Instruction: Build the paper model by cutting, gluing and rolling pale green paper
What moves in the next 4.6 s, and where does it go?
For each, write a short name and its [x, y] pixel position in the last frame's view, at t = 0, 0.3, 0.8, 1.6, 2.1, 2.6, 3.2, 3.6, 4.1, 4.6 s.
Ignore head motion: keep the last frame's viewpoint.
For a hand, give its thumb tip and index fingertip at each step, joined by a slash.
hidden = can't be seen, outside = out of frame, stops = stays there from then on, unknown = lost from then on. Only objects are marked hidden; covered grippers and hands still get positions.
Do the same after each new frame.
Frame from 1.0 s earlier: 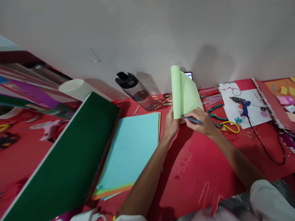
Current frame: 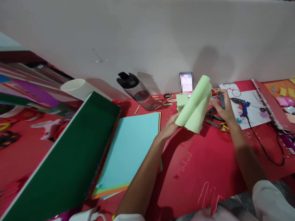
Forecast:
pale green paper sheet: [195, 107] [203, 115] [205, 132] [201, 148] [194, 145] [192, 161] [188, 153] [186, 148] [189, 141] [188, 134]
blue-gray pen: [222, 100] [224, 101] [221, 114] [211, 123] [206, 124] [209, 126] [209, 127] [207, 129] [207, 137] [204, 141]
left hand: [187, 121]/[189, 118] [187, 121]/[188, 120] [163, 108]/[161, 99] [174, 128]/[175, 114] [170, 134]/[167, 133] [171, 142]/[166, 141] [167, 136]/[163, 137] [165, 132]/[161, 133] [165, 131]/[162, 130] [165, 124]/[161, 123]
right hand: [212, 98]/[214, 93] [211, 102]/[218, 97] [211, 121]/[215, 112] [205, 134]/[207, 126] [199, 130]/[202, 125] [204, 125]/[203, 126] [202, 123]/[199, 122] [201, 128]/[201, 127] [196, 134]/[191, 132] [192, 144]/[196, 142]

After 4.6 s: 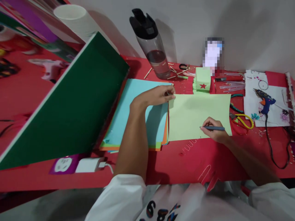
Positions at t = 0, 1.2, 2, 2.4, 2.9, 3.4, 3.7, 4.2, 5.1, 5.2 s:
right hand: [201, 127]/[204, 127] [206, 136]/[205, 138] [205, 132]/[206, 135] [204, 133]/[205, 135] [205, 134]/[206, 136] [205, 130]/[204, 131] [204, 131]/[205, 133] [204, 132]/[205, 133] [204, 128]/[204, 129] [204, 130]/[204, 131]

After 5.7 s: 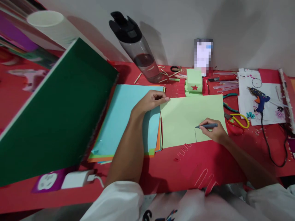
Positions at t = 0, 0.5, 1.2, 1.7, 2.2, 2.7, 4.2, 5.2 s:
pale green paper sheet: [194, 120] [194, 120] [194, 121] [195, 121] [192, 129] stops
blue-gray pen: [207, 126] [207, 125] [209, 124] [215, 122] [206, 129] [205, 131] [205, 128] [205, 123]
left hand: [171, 100]/[164, 103] [171, 100]/[164, 103] [173, 103]/[168, 105] [174, 100]/[168, 102] [173, 109]/[168, 111] [173, 107]/[170, 108] stops
right hand: [200, 128]/[200, 128] [200, 127]/[199, 127] [201, 125]/[201, 126] [207, 122]/[206, 122] [200, 131]/[199, 130] [200, 133]/[199, 133] [199, 130]/[198, 129] [200, 124]/[198, 123]

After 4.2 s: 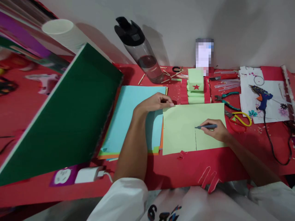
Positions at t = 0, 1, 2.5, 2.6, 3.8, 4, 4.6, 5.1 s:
pale green paper sheet: [194, 127] [195, 128] [195, 128] [195, 129] [195, 135] stops
blue-gray pen: [207, 126] [207, 121] [208, 123] [209, 122] [206, 123] [205, 123] [205, 126] [205, 120]
left hand: [175, 106]/[172, 108] [176, 107]/[173, 109] [177, 110]/[174, 112] [177, 111]/[174, 113] [177, 118]/[172, 117] stops
right hand: [201, 128]/[200, 128] [202, 123]/[200, 122] [202, 123]/[203, 125] [203, 122]/[203, 123] [201, 124]/[201, 124] [200, 124]/[200, 124] [200, 126]/[201, 126] [200, 122]/[200, 121]

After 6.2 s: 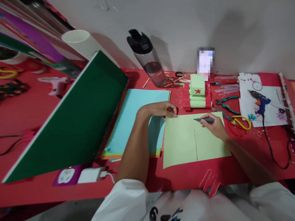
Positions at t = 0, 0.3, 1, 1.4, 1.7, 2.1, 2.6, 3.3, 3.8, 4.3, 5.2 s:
blue-gray pen: [205, 120] [205, 119] [204, 116] [203, 116] [204, 116] [204, 117] [204, 117] [204, 123] [205, 126] [204, 134] [205, 128]
right hand: [201, 120]/[201, 120] [201, 120]/[201, 120] [201, 117]/[200, 116] [201, 117]/[200, 116] [201, 117]/[201, 116] [201, 117]/[201, 117] [201, 117]/[201, 117] [201, 122]/[202, 124] [201, 126]/[202, 129] [201, 135]/[201, 137] [201, 129]/[202, 131]

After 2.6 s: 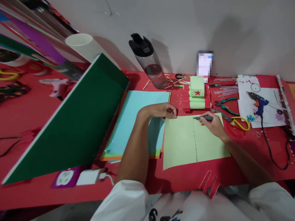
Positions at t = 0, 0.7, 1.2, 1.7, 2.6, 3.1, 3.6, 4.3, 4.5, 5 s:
blue-gray pen: [204, 118] [204, 124] [204, 127] [204, 134] [204, 129] [204, 129] [205, 127] [205, 122] [205, 121] [204, 119]
right hand: [200, 118]/[201, 118] [200, 124]/[201, 125] [200, 127]/[202, 130] [200, 136]/[201, 138] [200, 130]/[201, 132] [200, 129]/[201, 131] [200, 127]/[201, 128] [201, 121]/[202, 123] [201, 121]/[202, 123] [201, 119]/[201, 119]

